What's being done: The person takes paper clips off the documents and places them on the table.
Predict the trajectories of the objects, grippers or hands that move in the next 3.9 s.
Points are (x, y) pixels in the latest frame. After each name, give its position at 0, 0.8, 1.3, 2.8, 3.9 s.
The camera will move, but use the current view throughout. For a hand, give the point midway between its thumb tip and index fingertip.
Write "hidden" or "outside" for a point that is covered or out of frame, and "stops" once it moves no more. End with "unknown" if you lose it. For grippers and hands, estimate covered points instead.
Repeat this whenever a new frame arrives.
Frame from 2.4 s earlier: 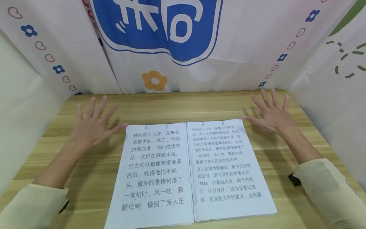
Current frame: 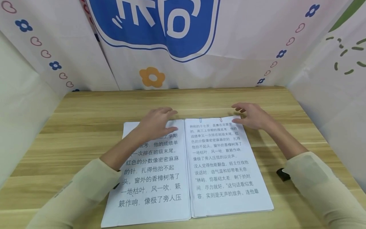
left hand: (172, 121) (183, 120) (187, 119) (190, 119) (190, 118)
right hand: (227, 114) (226, 118) (226, 119) (229, 116) (218, 114)

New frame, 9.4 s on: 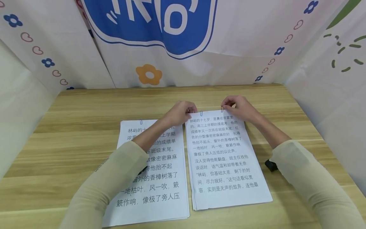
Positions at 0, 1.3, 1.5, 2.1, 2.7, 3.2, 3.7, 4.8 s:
red paper clip: (222, 109) (221, 108) (221, 108) (221, 108) (221, 108) (220, 106) (221, 104) (220, 102)

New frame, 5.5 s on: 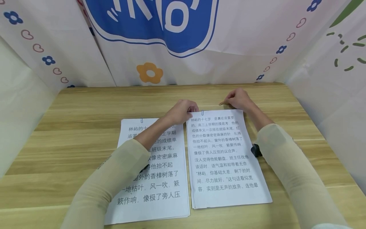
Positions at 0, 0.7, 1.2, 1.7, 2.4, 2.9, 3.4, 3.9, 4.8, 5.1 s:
right hand: (220, 102) (220, 102) (219, 102) (220, 102) (211, 102) (203, 107) (198, 109) stops

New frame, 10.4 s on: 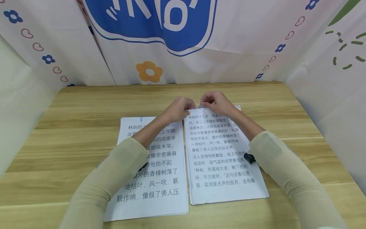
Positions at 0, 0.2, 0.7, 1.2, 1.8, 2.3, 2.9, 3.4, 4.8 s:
right hand: (197, 105) (197, 104) (197, 104) (198, 102) (198, 102) (200, 103) (200, 101) (200, 102) (202, 99)

